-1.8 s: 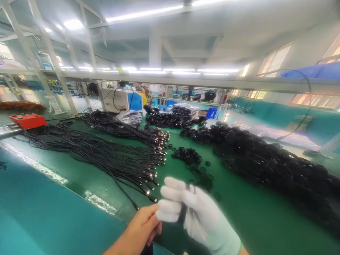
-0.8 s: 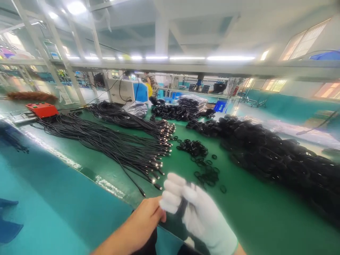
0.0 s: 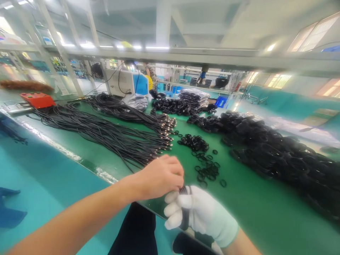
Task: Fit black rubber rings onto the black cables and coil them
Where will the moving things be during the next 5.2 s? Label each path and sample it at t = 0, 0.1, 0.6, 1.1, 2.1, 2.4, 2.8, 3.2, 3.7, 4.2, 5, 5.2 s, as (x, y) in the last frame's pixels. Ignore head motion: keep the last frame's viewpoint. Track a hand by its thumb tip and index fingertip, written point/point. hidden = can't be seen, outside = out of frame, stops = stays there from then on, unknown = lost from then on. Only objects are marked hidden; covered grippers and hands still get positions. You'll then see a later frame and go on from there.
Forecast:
black cable: (185, 211) (186, 212) (184, 202) (180, 208) (179, 201) (186, 193) (190, 182) (188, 182) (201, 175) (229, 162) (216, 171) (210, 167)
black rubber ring: hidden hidden hidden hidden hidden hidden hidden hidden hidden (203, 167) (199, 175) (191, 182)
left hand: (181, 187)/(178, 190) (180, 188)/(177, 192) (177, 192)/(180, 189) (172, 199)/(180, 200) (177, 191)/(191, 191) (178, 180)/(191, 185) (185, 173)/(190, 166) (182, 176)/(185, 171) (181, 166)/(180, 164) (199, 167)/(199, 167) (194, 169)/(190, 175) (185, 180)/(190, 181)
right hand: (181, 198)/(170, 200) (183, 197)/(172, 202) (183, 205)/(168, 209) (177, 228)/(175, 235) unknown

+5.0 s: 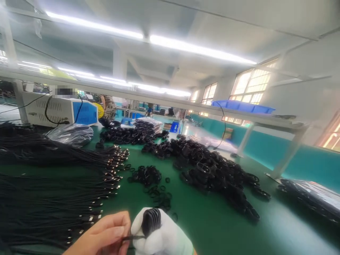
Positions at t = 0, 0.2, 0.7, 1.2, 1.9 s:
black cable: (151, 221) (149, 216) (136, 230) (148, 225) (138, 223)
black rubber ring: (133, 237) (124, 252) (137, 253) hidden hidden
left hand: (126, 230)/(124, 241) (118, 252)/(124, 250) outside/(139, 226) (126, 239)/(130, 250) (134, 215)/(145, 205)
right hand: (144, 252)/(137, 230) (139, 239)/(137, 216) (123, 252)/(130, 211) outside/(136, 227) (146, 210)/(130, 223)

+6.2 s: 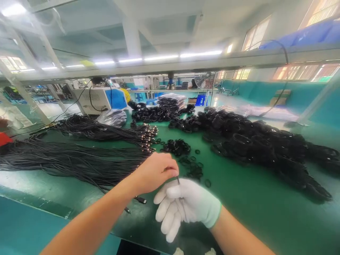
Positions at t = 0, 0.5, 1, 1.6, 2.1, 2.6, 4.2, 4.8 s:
black cable: (179, 188) (189, 156) (196, 188) (186, 194) (179, 200) (185, 183) (180, 186) (164, 208)
left hand: (179, 171)/(178, 178) (152, 167)/(153, 169) (182, 224)/(169, 232) (169, 166)/(169, 174) (172, 186)/(169, 188) (165, 202)/(166, 208) (154, 191)/(156, 198) (162, 199)/(155, 196)
right hand: (172, 191)/(159, 202) (216, 152)/(207, 160) (197, 154)/(188, 157) (185, 176)/(169, 176) (177, 191)/(160, 192) (183, 171)/(173, 167) unknown

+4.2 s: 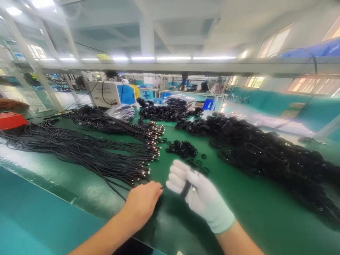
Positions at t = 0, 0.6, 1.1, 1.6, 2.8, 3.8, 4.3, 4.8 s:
black cable: (186, 188) (171, 209) (173, 221) (171, 213) (177, 207) (171, 206) (171, 198) (170, 198)
left hand: (159, 190)/(160, 197) (169, 200)/(161, 196) (167, 195)/(162, 200) (164, 190)/(164, 194) (168, 201)/(178, 198) (165, 190)/(178, 192) (168, 183)/(168, 185) (164, 187)/(168, 184)

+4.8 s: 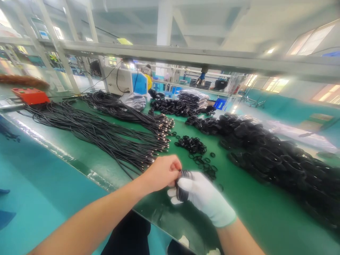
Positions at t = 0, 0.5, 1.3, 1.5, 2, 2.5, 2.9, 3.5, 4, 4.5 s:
black cable: (183, 186) (183, 185) (184, 182) (185, 182) (189, 180) (216, 167) (213, 166) (204, 175) (196, 172) (184, 177)
black rubber ring: hidden hidden hidden hidden hidden hidden (190, 157) (189, 180) (182, 182) (183, 190)
left hand: (176, 175)/(180, 173) (176, 176)/(180, 172) (177, 174)/(180, 171) (176, 174)/(180, 170) (180, 172)/(183, 172) (188, 153)/(189, 153) (191, 154)/(188, 158) (182, 171)/(180, 175) (179, 186)/(188, 168) (181, 192)/(182, 181)
right hand: (180, 181)/(174, 181) (175, 184)/(172, 186) (176, 183)/(174, 180) (176, 183)/(175, 180) (181, 181)/(179, 180) (214, 160)/(205, 158) (207, 159)/(203, 157) (204, 189)/(193, 177) (187, 183)/(183, 163) (179, 184)/(181, 161)

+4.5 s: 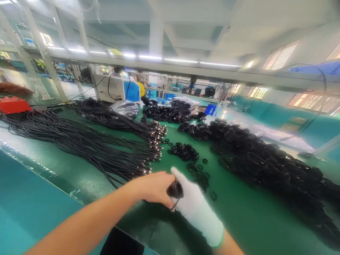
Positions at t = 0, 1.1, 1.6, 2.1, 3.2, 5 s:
black cable: (176, 189) (183, 186) (177, 183) (173, 186) (174, 181) hidden
left hand: (173, 206)/(174, 194) (177, 180)/(187, 170) (173, 174)/(174, 176) (165, 180)/(170, 178) (166, 182)/(170, 185) (115, 153)/(115, 155)
right hand: (170, 197)/(173, 172) (188, 174)/(173, 185) (176, 191)/(172, 176) (172, 196)/(167, 181) (170, 195)/(169, 176) unknown

